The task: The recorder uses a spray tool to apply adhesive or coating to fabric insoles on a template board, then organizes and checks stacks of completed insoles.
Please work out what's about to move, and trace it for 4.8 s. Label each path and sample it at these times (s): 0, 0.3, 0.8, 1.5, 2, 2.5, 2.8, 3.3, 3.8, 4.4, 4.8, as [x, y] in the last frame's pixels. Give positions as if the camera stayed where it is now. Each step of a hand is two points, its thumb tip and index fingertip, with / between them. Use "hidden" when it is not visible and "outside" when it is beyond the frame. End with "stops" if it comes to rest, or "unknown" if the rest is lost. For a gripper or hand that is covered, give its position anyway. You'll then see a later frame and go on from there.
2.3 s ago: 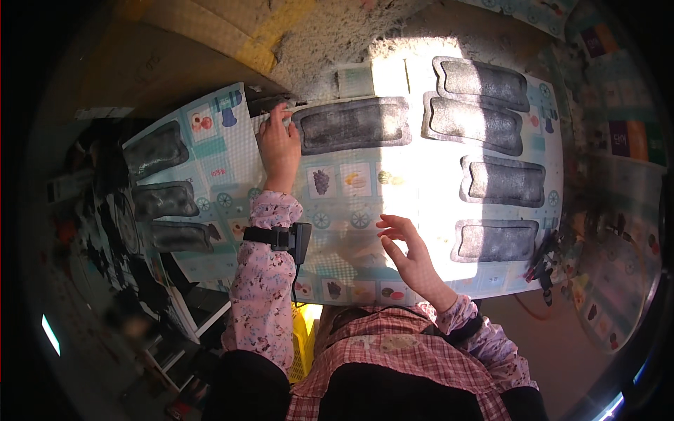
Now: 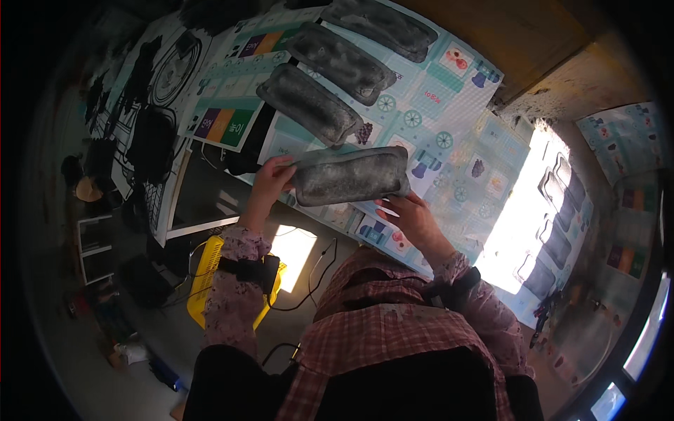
dark gray fabric insole: [351, 176] [316, 172] [323, 166] [312, 162] stops
dark gray fabric insole: [537, 278] [537, 278] [537, 278] [537, 278] [537, 278] [535, 274] [528, 271] [536, 277] [547, 297] [533, 228] [480, 74]
left hand: [297, 167]/[296, 158] [280, 144]/[274, 128] [281, 134]/[278, 125] [502, 268]/[503, 262] [507, 252]/[510, 244] [521, 256]/[525, 248] [520, 248]/[519, 244] [530, 259]/[524, 259] [533, 290]/[528, 285] [511, 227]/[511, 226] [445, 76]/[451, 66]
right hand: [398, 195]/[391, 189] [350, 212]/[348, 213] [367, 197]/[366, 195] [530, 273]/[533, 267] [526, 252]/[529, 241] [561, 263]/[565, 255] [553, 267]/[557, 258] [556, 280]/[561, 271] [595, 312]/[591, 288] [569, 273]/[551, 252] [549, 275]/[535, 253]

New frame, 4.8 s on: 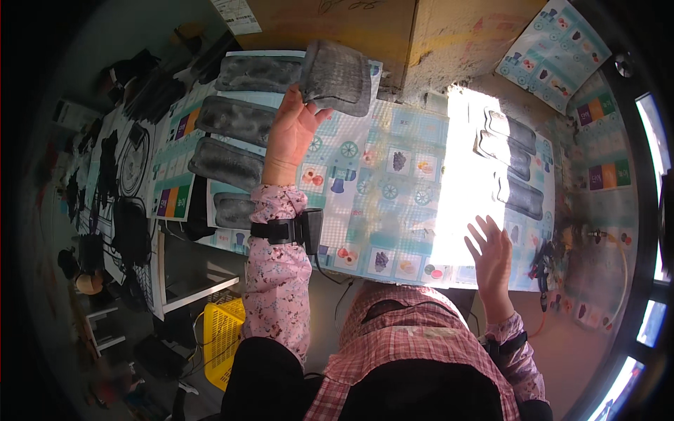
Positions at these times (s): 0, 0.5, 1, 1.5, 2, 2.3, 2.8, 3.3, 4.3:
dark gray fabric insole: [337, 78] [327, 105] stops
dark gray fabric insole: [518, 195] [518, 195] [518, 195] [518, 195] [520, 197] [535, 200] [538, 204] [361, 202] [339, 198]
left hand: [298, 98]/[303, 87] [293, 141]/[302, 145] [447, 187]/[448, 183] [485, 185]/[485, 177] [492, 178]/[493, 174] [518, 188]/[516, 182] [521, 189]/[511, 190] [311, 232]/[301, 226] [301, 246]/[295, 246]
right hand: [507, 231]/[486, 216] [505, 243]/[490, 230] [508, 220]/[514, 208] [510, 247]/[514, 232] [513, 247]/[517, 231] [535, 231]/[513, 224] [553, 234]/[535, 225] [421, 174]/[394, 176] [374, 131]/[370, 132]

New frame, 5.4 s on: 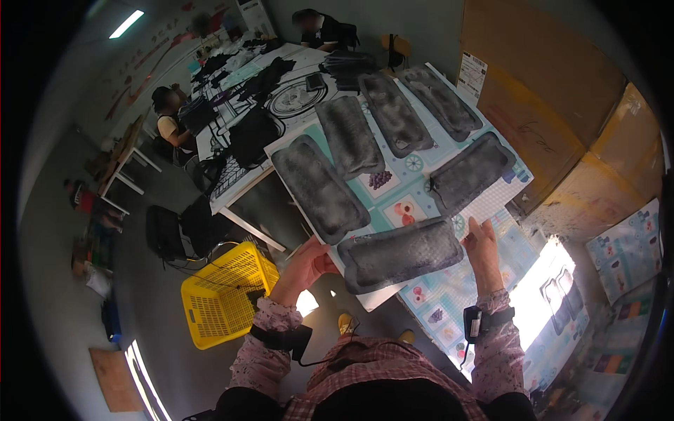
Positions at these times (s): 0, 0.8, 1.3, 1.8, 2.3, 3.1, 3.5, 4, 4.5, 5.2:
dark gray fabric insole: [319, 189] [247, 123] [221, 79] [234, 98] hidden hidden hidden hidden hidden hidden
dark gray fabric insole: [472, 174] [349, 68] [269, 35] [266, 69] hidden hidden hidden hidden hidden hidden
dark gray fabric insole: [400, 256] [307, 137] [260, 66] [266, 83] hidden hidden hidden hidden hidden hidden
dark gray fabric insole: [442, 102] [324, 42] [250, 29] [251, 76] hidden hidden hidden hidden hidden hidden
dark gray fabric insole: [395, 114] [294, 60] [238, 44] [245, 83] hidden hidden hidden hidden hidden hidden
dark gray fabric insole: [351, 137] [267, 83] [223, 59] [239, 91] hidden hidden hidden hidden hidden hidden
light blue patterned board: [395, 179] [299, 98] [249, 56] [252, 87] [256, 92] stops
left hand: [324, 244]/[338, 230] [248, 153]/[249, 137] [234, 85]/[234, 81] [250, 93]/[247, 89] [246, 99]/[250, 98] [396, 222]/[405, 227] [503, 276]/[507, 286] [532, 304]/[533, 303] [535, 297]/[531, 292] [540, 294]/[538, 294]
right hand: [473, 218]/[478, 227] [497, 258]/[491, 241] [500, 305]/[515, 299] [443, 308]/[473, 304] [430, 249]/[460, 251] [479, 407]/[490, 396] [553, 347]/[556, 341] [581, 334]/[581, 327] [561, 287]/[559, 276] [559, 279]/[557, 275]

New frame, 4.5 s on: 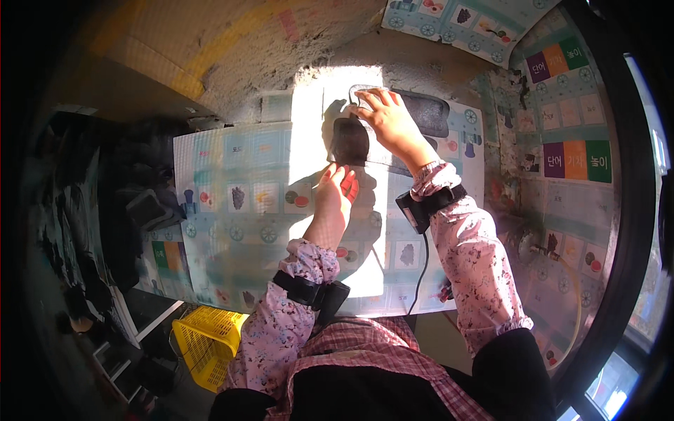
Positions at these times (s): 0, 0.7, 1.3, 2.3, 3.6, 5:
dark gray fabric insole: [377, 146] [381, 148] [390, 159] [104, 362] [99, 306] hidden
dark gray fabric insole: [405, 109] [399, 103] [440, 111] [115, 203] [95, 213] hidden
left hand: [341, 169]/[337, 161] [342, 160]/[344, 159] [359, 176]/[364, 174] [110, 358]/[109, 352] [113, 314]/[113, 311] outside
right hand: [375, 119]/[357, 108] [365, 109]/[358, 107] [463, 89]/[454, 79] [89, 213]/[78, 193] [103, 224]/[104, 222] [99, 239]/[99, 240]

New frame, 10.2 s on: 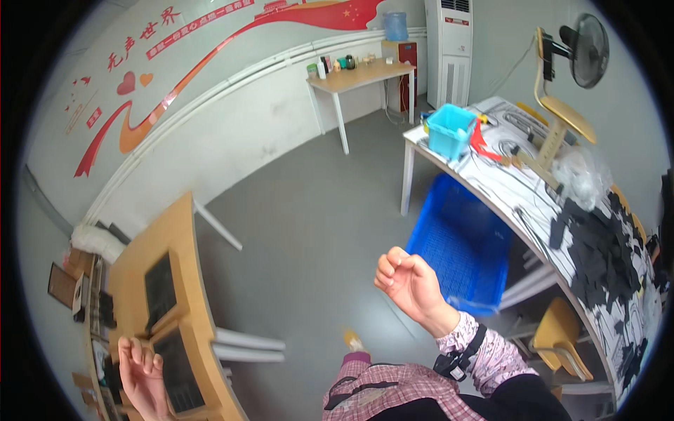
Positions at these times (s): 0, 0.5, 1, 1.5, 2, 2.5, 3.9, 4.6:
left hand: [129, 348]/[133, 336] [302, 93]/[307, 90] [309, 70]/[317, 70] [327, 63]/[331, 65] [326, 69]/[330, 68] [326, 71]/[329, 66] [279, 107]/[269, 118] [276, 253]/[278, 266]
right hand: [400, 262]/[403, 267] [355, 97]/[356, 98] [340, 65]/[337, 61] [345, 63]/[345, 60] [337, 63]/[335, 61] [339, 65]/[336, 63] [279, 97]/[272, 106] [297, 251]/[302, 268]

